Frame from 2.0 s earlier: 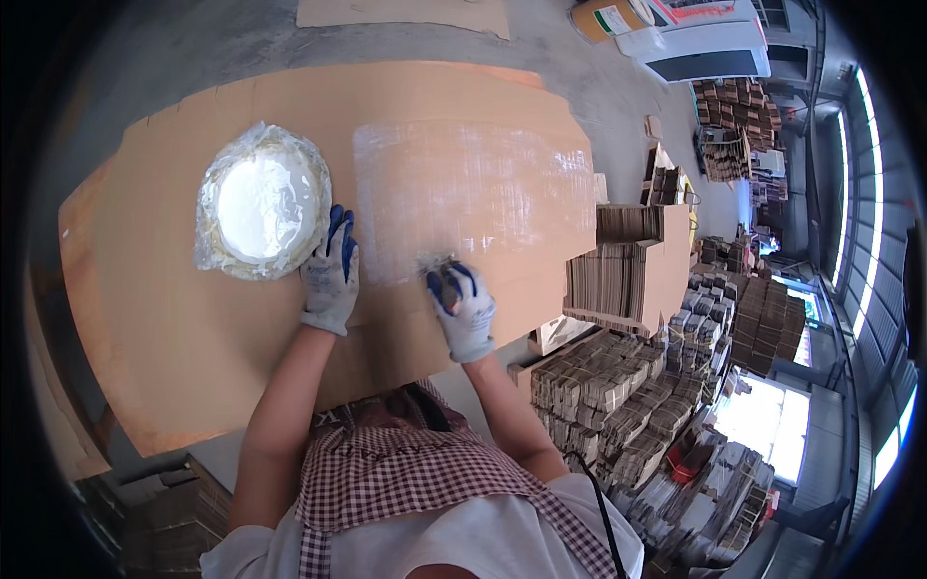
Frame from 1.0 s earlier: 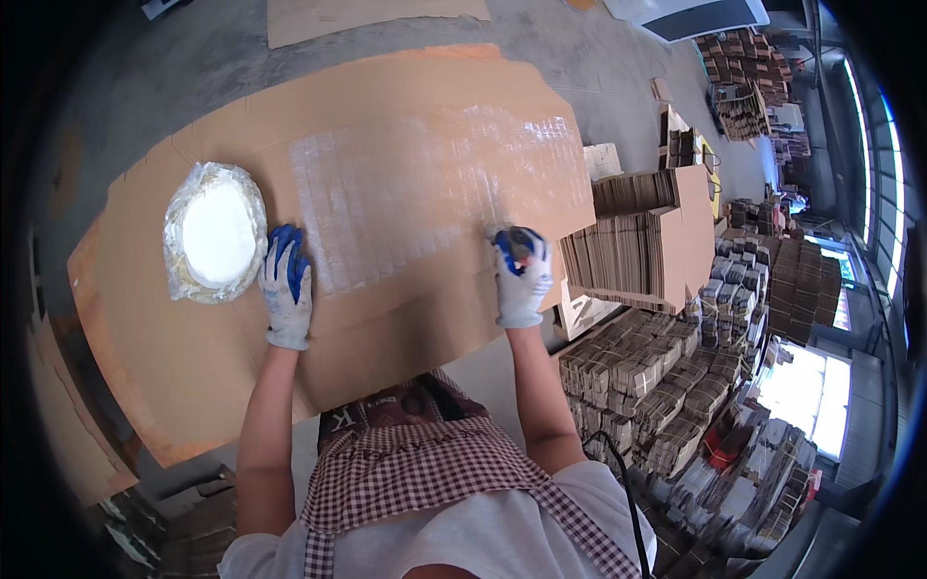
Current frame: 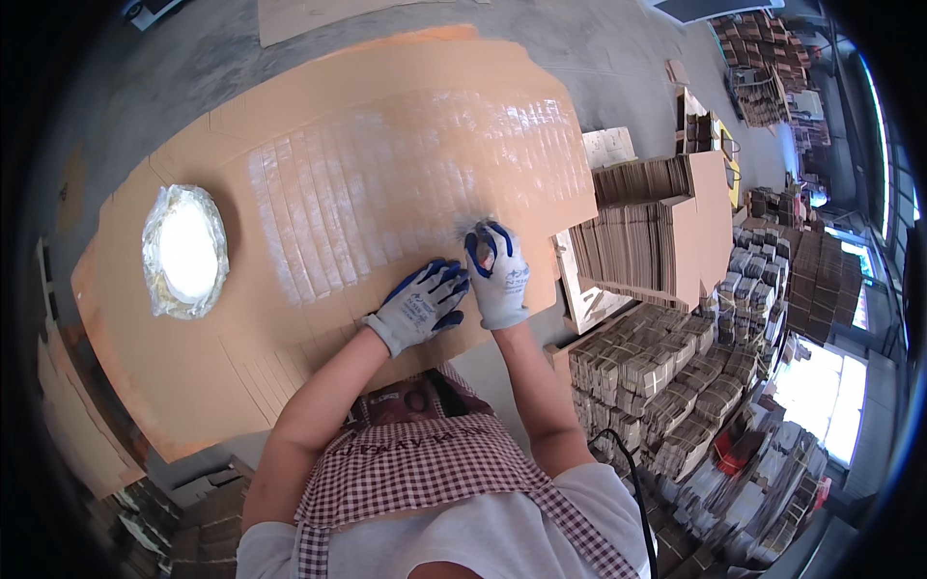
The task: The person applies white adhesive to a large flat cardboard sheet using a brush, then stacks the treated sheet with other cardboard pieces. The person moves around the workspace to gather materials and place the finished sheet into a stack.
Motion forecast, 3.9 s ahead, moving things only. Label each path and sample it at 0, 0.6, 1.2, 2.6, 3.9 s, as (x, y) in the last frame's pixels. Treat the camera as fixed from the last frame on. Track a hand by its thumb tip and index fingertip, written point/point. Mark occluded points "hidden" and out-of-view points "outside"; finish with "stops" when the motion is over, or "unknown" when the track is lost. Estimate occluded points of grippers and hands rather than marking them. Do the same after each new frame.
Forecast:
glue brush with red-tipped handle: (478, 240) (427, 218) (410, 222) (443, 102) (462, 197)
right hand: (468, 248)/(483, 226) (430, 231)/(437, 203) (405, 238)/(401, 206) (428, 102)/(450, 94) (465, 228)/(467, 198)

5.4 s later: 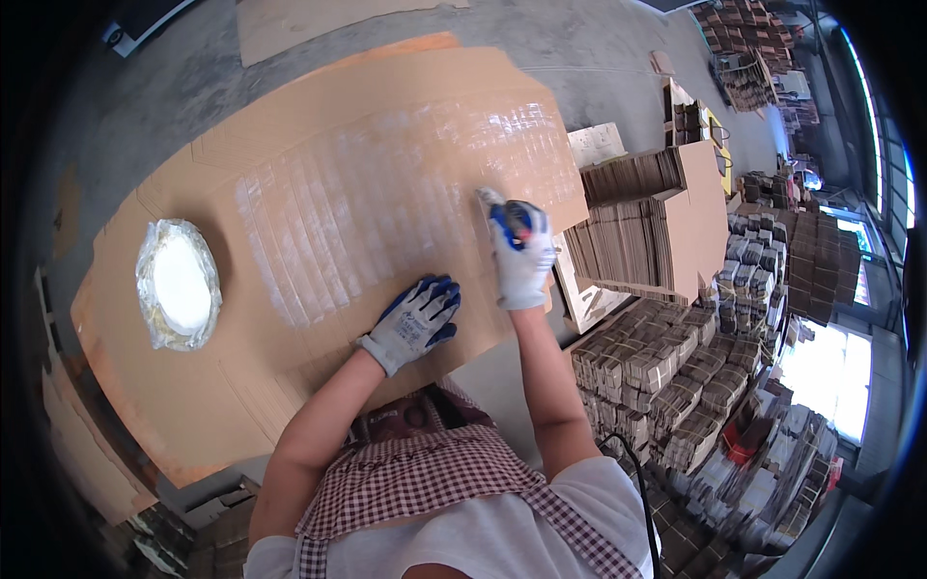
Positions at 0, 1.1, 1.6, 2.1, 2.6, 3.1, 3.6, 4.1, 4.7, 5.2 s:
glue brush with red-tipped handle: (507, 216) (540, 229) (499, 196) (531, 123) (534, 121) (550, 110) (522, 97) (523, 120) (595, 150) (611, 137)
left hand: (453, 328)/(457, 297) (477, 320)/(484, 277) (477, 321)/(483, 280) (480, 323)/(483, 283) (478, 325)/(480, 284) (481, 325)/(483, 284) (482, 324)/(482, 286) (482, 324)/(484, 285) (480, 322)/(484, 282) (569, 302)/(573, 267)
right hand: (496, 222)/(513, 203) (528, 237)/(539, 217) (498, 205)/(509, 183) (513, 134)/(524, 119) (528, 126)/(538, 112) (559, 113)/(557, 106) (503, 98)/(520, 94) (521, 116)/(535, 111) (587, 151)/(600, 149) (611, 137)/(616, 134)

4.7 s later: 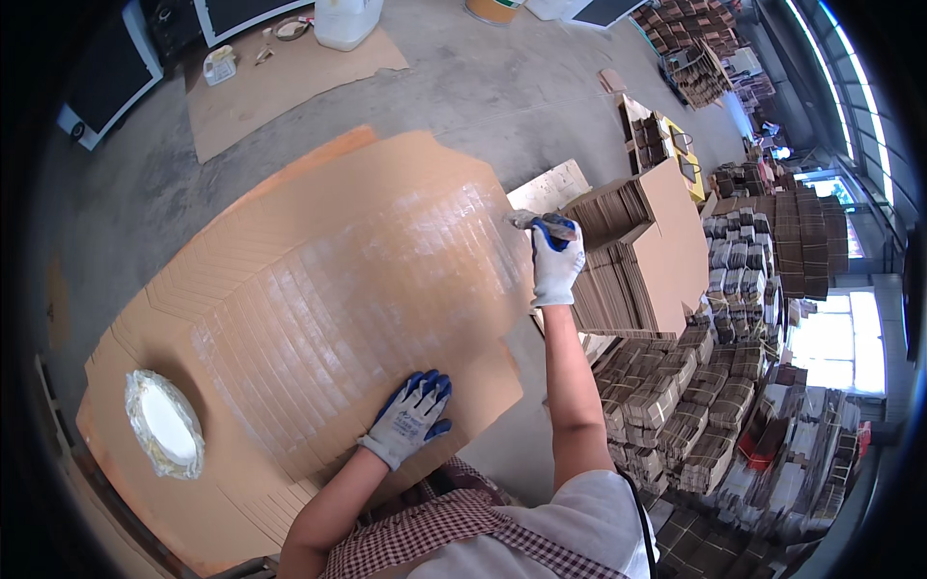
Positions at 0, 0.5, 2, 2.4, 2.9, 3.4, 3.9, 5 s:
glue brush with red-tipped handle: (542, 224) (558, 203) (518, 185) (511, 171) (511, 159) (513, 197) (555, 246) (519, 293)
left hand: (450, 425)/(448, 386) (539, 387)/(540, 350) (560, 294)/(558, 279) (560, 297)/(559, 283) (558, 297)/(557, 282) (555, 295)/(556, 278) (550, 280)/(565, 260) (548, 326)/(564, 313)
right hand: (534, 227)/(547, 222) (558, 203)/(564, 198) (505, 191)/(514, 179) (503, 170)/(519, 164) (503, 158)/(521, 154) (511, 196)/(526, 190) (553, 246)/(564, 239) (513, 301)/(528, 282)

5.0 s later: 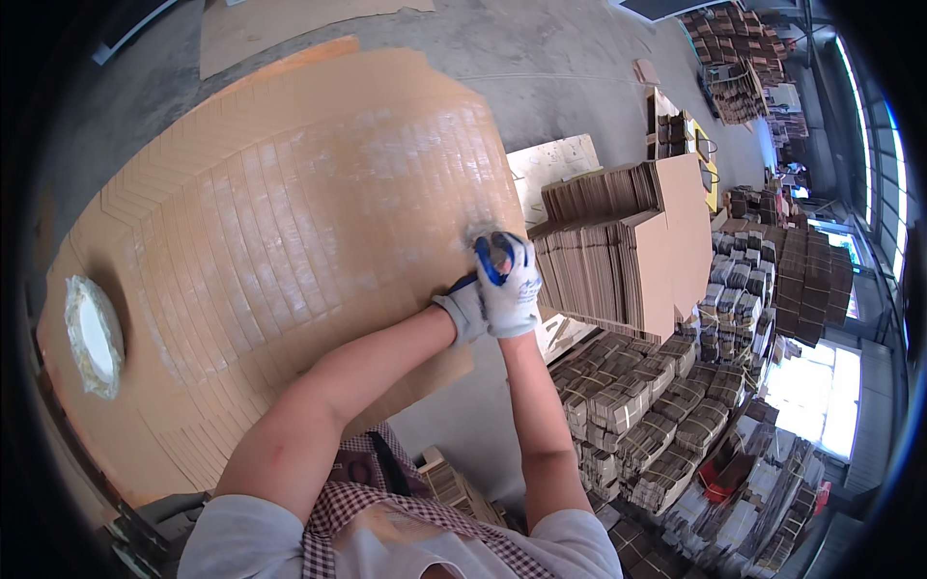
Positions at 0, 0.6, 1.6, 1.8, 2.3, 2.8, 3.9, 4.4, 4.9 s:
glue brush with red-tipped handle: (490, 246) (448, 278) (413, 299) (412, 282) (539, 244) (524, 224) (486, 223) (422, 249) (450, 220)
left hand: (518, 293)/(540, 283) (478, 330)/(497, 311) (469, 331)/(483, 313) (469, 328)/(483, 309) (476, 345)/(483, 311) (484, 329)/(493, 291) (491, 326)/(498, 293) (490, 299)/(494, 263) (490, 317)/(503, 289)
right hand: (480, 254)/(502, 235) (440, 286)/(459, 266) (408, 314)/(420, 286) (404, 307)/(410, 276) (518, 250)/(544, 235) (516, 227)/(532, 219) (479, 240)/(478, 212) (436, 283)/(421, 255) (454, 260)/(441, 230)

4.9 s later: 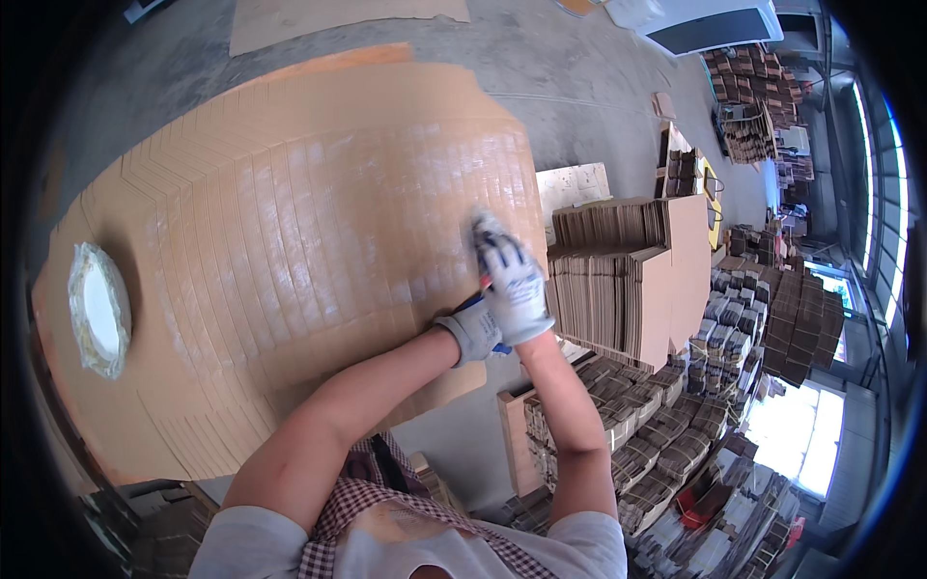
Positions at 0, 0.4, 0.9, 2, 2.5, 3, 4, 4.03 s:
glue brush with red-tipped handle: (485, 243) (527, 241) (514, 242) (102, 320) (110, 311) (120, 307) (405, 282) (428, 269)
left hand: (505, 337)/(519, 312) (516, 349)/(526, 314) (438, 450)/(450, 405) (166, 402)/(161, 376) (171, 397)/(164, 374) (168, 401)/(160, 375) (422, 384)/(431, 345) (419, 386)/(430, 346)
right hand: (484, 281)/(476, 252) (522, 262)/(525, 233) (535, 250)/(542, 226) (106, 326)/(107, 301) (113, 332)/(112, 302) (115, 302)/(122, 294) (406, 308)/(409, 278) (425, 296)/(430, 267)

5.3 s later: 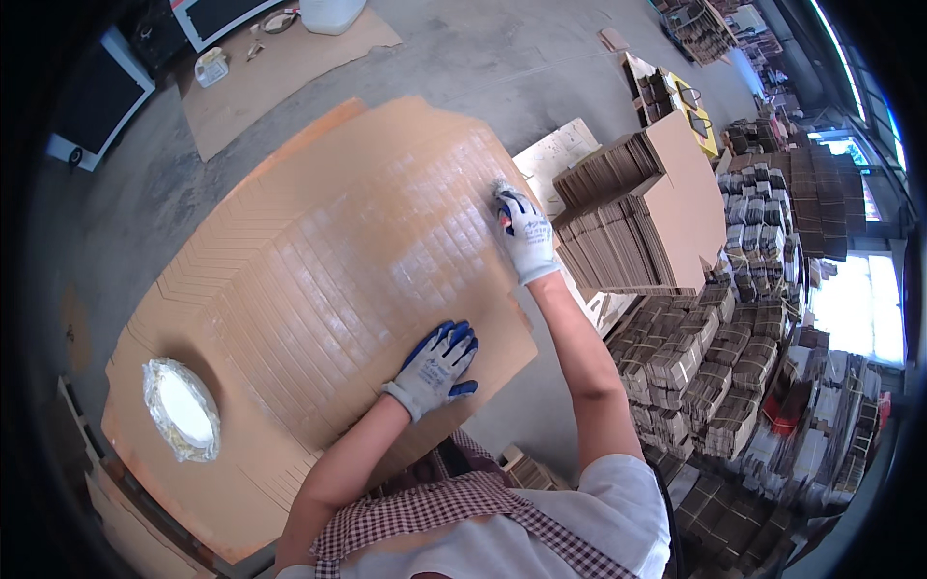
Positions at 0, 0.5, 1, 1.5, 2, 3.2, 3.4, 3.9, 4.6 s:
glue brush with red-tipped handle: (504, 207) (411, 257) (419, 227) (398, 253) (391, 219) (545, 210) (561, 218) (523, 226) (516, 235)
left hand: (473, 383)/(470, 340) (473, 385)/(465, 347) (478, 384)/(472, 341) (476, 385)/(469, 343) (480, 385)/(475, 339) (471, 386)/(468, 340) (508, 369)/(507, 334) (550, 264)/(555, 243) (547, 266)/(551, 250)
right hand: (486, 226)/(483, 204) (424, 283)/(407, 259) (423, 247)/(416, 220) (398, 272)/(390, 240) (397, 240)/(386, 211) (534, 221)/(542, 204) (566, 224)/(571, 213) (522, 237)/(530, 217) (519, 246)/(522, 218)

